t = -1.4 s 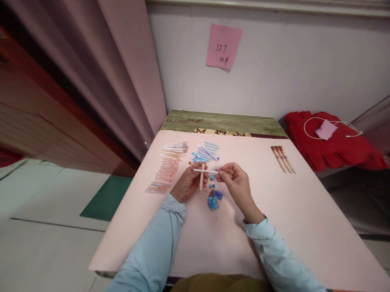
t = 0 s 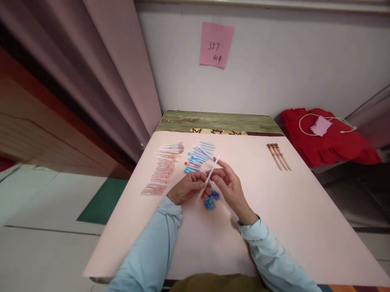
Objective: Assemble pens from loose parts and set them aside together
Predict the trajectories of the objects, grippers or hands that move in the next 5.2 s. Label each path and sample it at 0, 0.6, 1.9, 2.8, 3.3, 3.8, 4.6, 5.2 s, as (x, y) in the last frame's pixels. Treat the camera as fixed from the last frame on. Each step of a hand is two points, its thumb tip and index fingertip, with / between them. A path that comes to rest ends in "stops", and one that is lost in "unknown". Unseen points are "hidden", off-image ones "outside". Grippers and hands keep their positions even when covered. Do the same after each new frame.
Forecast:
peach pen barrel: (202, 191) (201, 192) (195, 202) stops
thin white pen refill: (212, 170) (209, 177) hidden hidden hidden hidden hidden hidden
short peach pen top with brown end: (190, 165) (190, 165) (190, 165) (190, 167) (210, 164) (211, 167) (211, 171) (211, 171)
small white pen plunger: hidden hidden (231, 166) (226, 165) (223, 165) (221, 166) (216, 172) hidden
left hand: (207, 184)/(208, 184) (206, 184)/(208, 184) (185, 169)/(184, 170) (185, 166)/(188, 166) (209, 169)/(207, 167) (206, 169)/(204, 163) (209, 174)/(205, 168) (211, 175)/(207, 169)
right hand: (213, 178)/(214, 160) (225, 171)/(215, 168) (235, 165)/(232, 165) (227, 169)/(224, 164) (227, 167)/(224, 167) (228, 167)/(232, 161) (219, 170)/(220, 167) (220, 170)/(222, 168)

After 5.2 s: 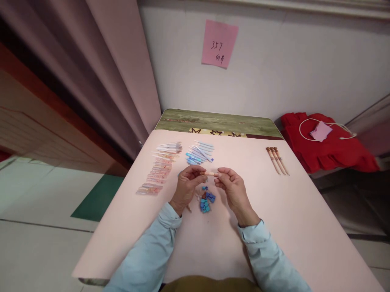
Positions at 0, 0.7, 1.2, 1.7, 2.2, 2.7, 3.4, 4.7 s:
short peach pen top with brown end: (208, 174) (214, 175) (187, 160) (191, 160) (188, 161) (189, 161) (200, 168) (205, 184)
tiny metal spring: hidden hidden hidden hidden hidden (199, 191) (216, 177) (215, 179)
left hand: (208, 178)/(204, 172) (214, 181)/(211, 177) (190, 164)/(192, 163) (192, 164)/(193, 159) (191, 163)/(191, 162) (191, 164)/(191, 160) (202, 172)/(203, 170) (204, 189)/(203, 186)
right hand: (218, 173)/(219, 171) (221, 175)/(219, 172) (223, 172)/(222, 174) (210, 181)/(208, 176) (210, 181)/(207, 180) (202, 190)/(202, 192) (220, 173)/(223, 176) (219, 182)/(218, 181)

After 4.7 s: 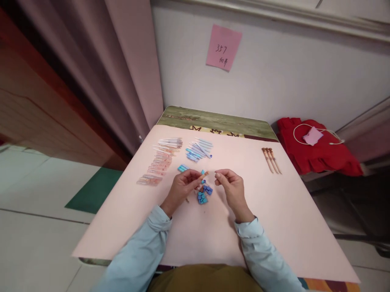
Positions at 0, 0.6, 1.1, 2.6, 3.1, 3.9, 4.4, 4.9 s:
peach pen barrel: (187, 200) (187, 200) (187, 200) (187, 200) (187, 200) (187, 200) (187, 200) (182, 186)
short peach pen top with brown end: (204, 175) (208, 177) (202, 173) (200, 171) (203, 178) (203, 177) (201, 176) (173, 161)
left hand: (203, 180)/(201, 177) (204, 183)/(204, 179) (200, 177)/(199, 175) (198, 177)/(197, 174) (201, 180)/(200, 176) (202, 181)/(201, 178) (200, 181)/(200, 178) (174, 165)/(175, 162)
right hand: (217, 174)/(216, 174) (216, 176)/(214, 177) (221, 173)/(218, 172) (216, 171)/(215, 173) (215, 180)/(215, 183) (213, 172)/(216, 175) (202, 176)/(202, 174) (184, 195)/(189, 192)

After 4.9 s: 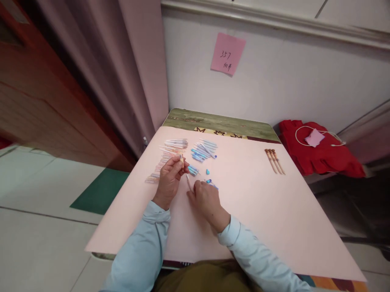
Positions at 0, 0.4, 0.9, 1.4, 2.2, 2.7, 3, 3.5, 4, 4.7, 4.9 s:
peach pen barrel: (189, 184) (217, 179) (238, 179) (232, 174) (224, 180) (217, 184) (212, 184) stops
short peach pen top with brown end: (182, 159) (196, 167) (207, 178) (205, 174) (206, 175) (201, 175) (197, 173) (199, 173) stops
left hand: (183, 162)/(184, 160) (196, 168)/(200, 168) (205, 175)/(205, 174) (205, 175)/(204, 174) (204, 172)/(203, 172) (200, 170)/(198, 173) (201, 171)/(197, 173) (203, 172)/(200, 175) (205, 174)/(202, 176) stops
right hand: (191, 192)/(196, 190) (217, 183)/(219, 188) (240, 181)/(239, 179) (236, 177)/(234, 173) (225, 183)/(225, 179) (219, 187)/(218, 186) (215, 188)/(215, 184) (216, 186)/(215, 186) (218, 184)/(218, 187) stops

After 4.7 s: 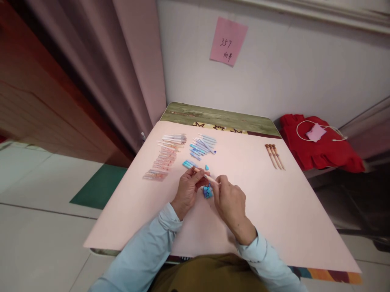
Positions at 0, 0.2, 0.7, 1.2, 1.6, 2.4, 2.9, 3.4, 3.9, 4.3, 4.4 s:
peach pen barrel: (213, 180) (213, 180) (213, 179) (222, 168) (221, 163) (224, 162) (225, 167) (227, 165) (225, 168) (221, 168) (221, 168)
short peach pen top with brown end: (200, 171) (199, 171) (200, 171) (212, 159) (214, 153) (217, 147) (218, 154) (220, 150) (218, 153) (212, 153) (212, 153)
left hand: (204, 171)/(201, 173) (204, 171)/(202, 173) (206, 171)/(201, 173) (220, 159)/(215, 162) (223, 154)/(217, 155) (226, 154)/(227, 160) (224, 147)/(221, 151) (223, 149)/(224, 155) (227, 161)/(229, 166) (223, 159)/(222, 162) (223, 160)/(223, 163)
right hand: (213, 182)/(217, 184) (216, 183)/(218, 182) (214, 183)/(218, 178) (226, 166)/(222, 178) (223, 165)/(221, 172) (225, 163)/(219, 172) (223, 172)/(222, 172) (229, 166)/(221, 175) (230, 167)/(222, 179) (220, 172)/(218, 171) (222, 172)/(217, 172)

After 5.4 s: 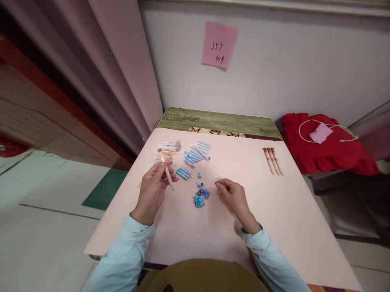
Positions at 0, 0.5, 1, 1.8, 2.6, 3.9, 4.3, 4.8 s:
peach pen barrel: (169, 178) (195, 191) (204, 182) (178, 181) (182, 193) (208, 190) (218, 194) (220, 210)
short peach pen top with brown end: (161, 156) (199, 167) (215, 164) (178, 154) (190, 169) (217, 185) (226, 189) (223, 187)
brown pen topper: (199, 192) (199, 192) (199, 192) (199, 192) hidden (223, 182) (234, 184) (225, 175)
left hand: (165, 161)/(170, 161) (197, 178)/(204, 177) (210, 184)/(206, 185) (182, 169)/(182, 170) (186, 176)/(193, 176) (210, 193)/(214, 185) (220, 198)/(223, 191) (223, 201)/(230, 201)
right hand: (217, 183)/(216, 186) (207, 178)/(203, 182) (207, 171)/(203, 172) (210, 171)/(208, 172) (201, 194)/(200, 195) (226, 185)/(226, 179) (236, 189)/(233, 182) (234, 197)/(230, 186)

